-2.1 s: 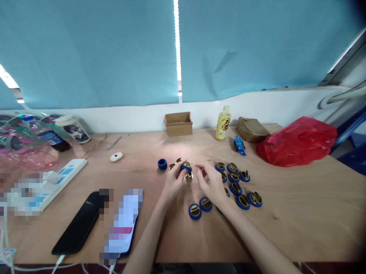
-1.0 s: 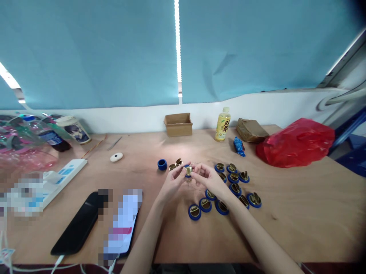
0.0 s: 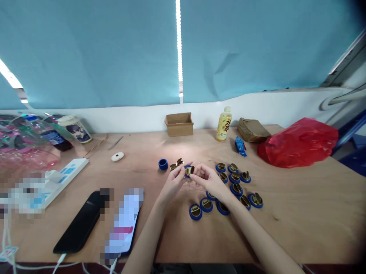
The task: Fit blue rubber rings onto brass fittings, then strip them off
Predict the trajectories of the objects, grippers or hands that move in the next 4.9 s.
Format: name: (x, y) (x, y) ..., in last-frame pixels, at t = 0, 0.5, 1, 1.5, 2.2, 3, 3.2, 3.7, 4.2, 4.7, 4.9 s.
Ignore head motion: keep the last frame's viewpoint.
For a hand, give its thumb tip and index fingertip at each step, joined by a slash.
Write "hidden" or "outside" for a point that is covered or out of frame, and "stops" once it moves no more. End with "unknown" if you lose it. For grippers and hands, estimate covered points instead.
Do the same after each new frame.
blue rubber ring: (188, 167) (187, 167) (189, 170) (173, 161) (163, 161) stops
round brass fitting: (190, 171) (189, 172) (193, 169) (198, 164) (195, 168) (194, 169) (195, 169) (179, 172) (179, 177) (180, 182) (180, 180)
left hand: (186, 168)/(191, 162) (186, 167)/(192, 163) (189, 169)/(191, 163) (179, 165)/(174, 157) (166, 163)/(160, 156) (171, 163)/(167, 157) (190, 173)/(187, 163) (187, 171)/(183, 166) (181, 183)/(175, 181) (183, 187)/(178, 182) (184, 184)/(177, 179)
right hand: (190, 175)/(196, 177) (190, 174)/(193, 175) (195, 169)/(196, 173) (203, 162)/(202, 167) (200, 165)/(199, 171) (198, 165)/(199, 170) (198, 166)/(200, 172) (202, 165)/(202, 169) (215, 162)/(214, 167) (207, 178)/(214, 180) (209, 175)/(211, 176)

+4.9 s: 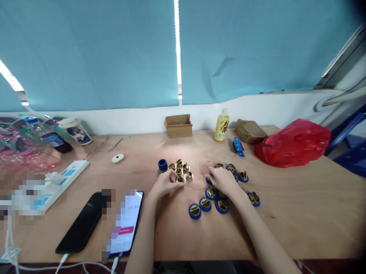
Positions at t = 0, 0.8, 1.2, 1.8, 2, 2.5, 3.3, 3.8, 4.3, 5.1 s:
blue rubber ring: (209, 181) (192, 170) stops
round brass fitting: (210, 179) (193, 172) (191, 173) (191, 173) (191, 173) (191, 173) (193, 174) (194, 168) stops
left hand: (183, 184)/(177, 179) (195, 174)/(197, 168) (195, 175)/(194, 169) (195, 176)/(192, 171) (195, 176)/(192, 172) (195, 177)/(195, 170) (189, 177)/(189, 172) (193, 175)/(191, 169) (189, 175)/(189, 171) (190, 176)/(188, 173)
right hand: (208, 175)/(211, 176) (196, 172)/(195, 168) (195, 175)/(194, 168) (196, 175)/(193, 170) (197, 175)/(194, 171) (198, 177)/(193, 172) (196, 175)/(191, 169) (198, 173)/(195, 168) (198, 173)/(190, 168) (199, 175)/(195, 171)

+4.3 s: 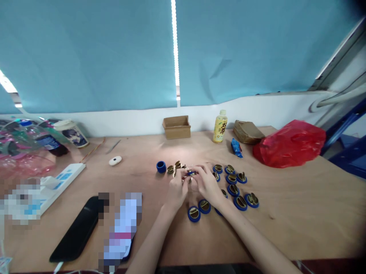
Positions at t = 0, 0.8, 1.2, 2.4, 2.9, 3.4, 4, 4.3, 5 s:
blue rubber ring: (191, 173) (192, 173) (192, 174) (186, 176) (187, 179) (185, 178) (187, 179) (177, 174) (177, 175)
round brass fitting: (191, 172) (192, 171) (192, 171) (189, 175) (192, 176) (190, 176) (192, 175) (183, 172) (177, 170)
left hand: (188, 177)/(188, 173) (189, 178)/(187, 175) (189, 179)/(188, 177) (188, 172)/(190, 170) (192, 174)/(193, 177) (190, 172)/(192, 170) (193, 173)/(192, 172) (181, 166)/(183, 167) (180, 166)/(182, 167)
right hand: (197, 175)/(189, 170) (198, 177)/(194, 172) (198, 176)/(196, 175) (192, 175)/(192, 173) (192, 177)/(190, 171) (193, 176)/(192, 171) (193, 181)/(197, 186) (196, 173)/(200, 182) (201, 176)/(198, 168)

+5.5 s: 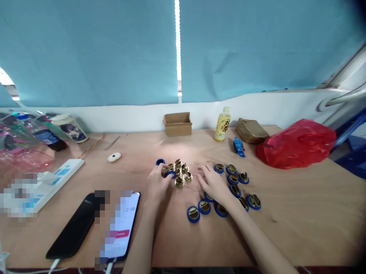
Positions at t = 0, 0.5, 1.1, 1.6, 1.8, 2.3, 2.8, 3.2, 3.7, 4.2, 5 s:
blue rubber ring: (170, 174) (170, 177) (158, 171) (159, 177) (158, 176) (146, 166) (160, 161) stops
blue rubber ring: (193, 215) (193, 215) (193, 215) (193, 215) (193, 215) (193, 215) (193, 215) (193, 215) (194, 215) (191, 173) (190, 170)
round brass fitting: (193, 213) (193, 213) (193, 213) (193, 213) (193, 213) (193, 213) (193, 213) (193, 213) (194, 213) (191, 173) (191, 172)
left hand: (171, 173)/(170, 170) (170, 176)/(171, 173) (159, 172)/(159, 168) (157, 174)/(156, 172) (161, 176)/(158, 175) (152, 166)/(147, 166) (162, 165)/(158, 159) (162, 165)/(158, 159) (161, 163)/(156, 157) (178, 166)/(181, 165) (195, 176)/(194, 168)
right hand: (199, 175)/(197, 172) (198, 178)/(197, 180) (197, 178)/(197, 181) (197, 178)/(197, 182) (197, 178)/(198, 183) (197, 179)/(198, 183) (197, 179)/(198, 184) (196, 181)/(196, 186) (197, 216)/(195, 210) (196, 174)/(195, 176) (197, 173)/(193, 166)

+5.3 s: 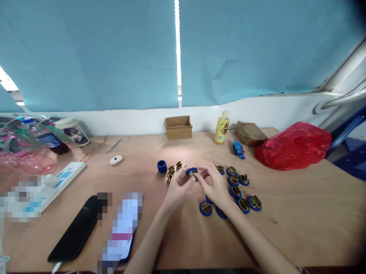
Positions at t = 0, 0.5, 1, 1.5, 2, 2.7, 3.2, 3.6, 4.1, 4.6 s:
blue rubber ring: (192, 172) (192, 174) (192, 175) (186, 172) (187, 174) (170, 165) (161, 163) stops
round brass fitting: (193, 174) (193, 177) (192, 178) (187, 169) (191, 173) (193, 171) (190, 175) stops
left hand: (196, 178)/(194, 170) (197, 183)/(195, 172) (197, 182)/(196, 173) (190, 173)/(190, 168) (187, 171)/(190, 164) (176, 167)/(171, 161) (164, 164)/(157, 155) stops
right hand: (198, 173)/(196, 170) (199, 176)/(196, 174) (199, 178)/(197, 178) (196, 179)/(191, 176) (195, 172)/(194, 176) (196, 173)/(203, 176) (192, 177)/(201, 179) stops

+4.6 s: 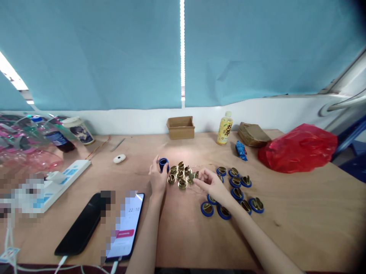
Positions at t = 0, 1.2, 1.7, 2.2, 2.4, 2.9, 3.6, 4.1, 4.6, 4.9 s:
round brass fitting: (192, 177) (191, 177) (196, 177) (198, 175) (196, 177) (182, 166) (189, 185) (195, 187) stops
blue rubber ring: (212, 199) (212, 199) (212, 199) (212, 199) (212, 199) (212, 199) (212, 199) (212, 198) (196, 177) (197, 172)
round brass fitting: (212, 198) (212, 198) (212, 198) (212, 198) (212, 198) (212, 198) (212, 198) (213, 196) (198, 179) (198, 174)
left hand: (166, 164)/(159, 155) (166, 163)/(159, 156) (193, 176)/(196, 170) (198, 180)/(200, 169) (200, 182)/(200, 171) (186, 168)/(183, 162) (195, 186)/(192, 186) (198, 190)/(198, 183) (197, 177)/(199, 176) (198, 177)/(197, 169)
right hand: (193, 179)/(201, 181) (193, 179)/(201, 181) (193, 182)/(200, 182) (199, 174)/(202, 182) (199, 176)/(201, 183) (204, 167)/(205, 176) (207, 177)/(207, 182) (213, 195)/(220, 199) (201, 176)/(206, 182) (199, 176)/(198, 171)

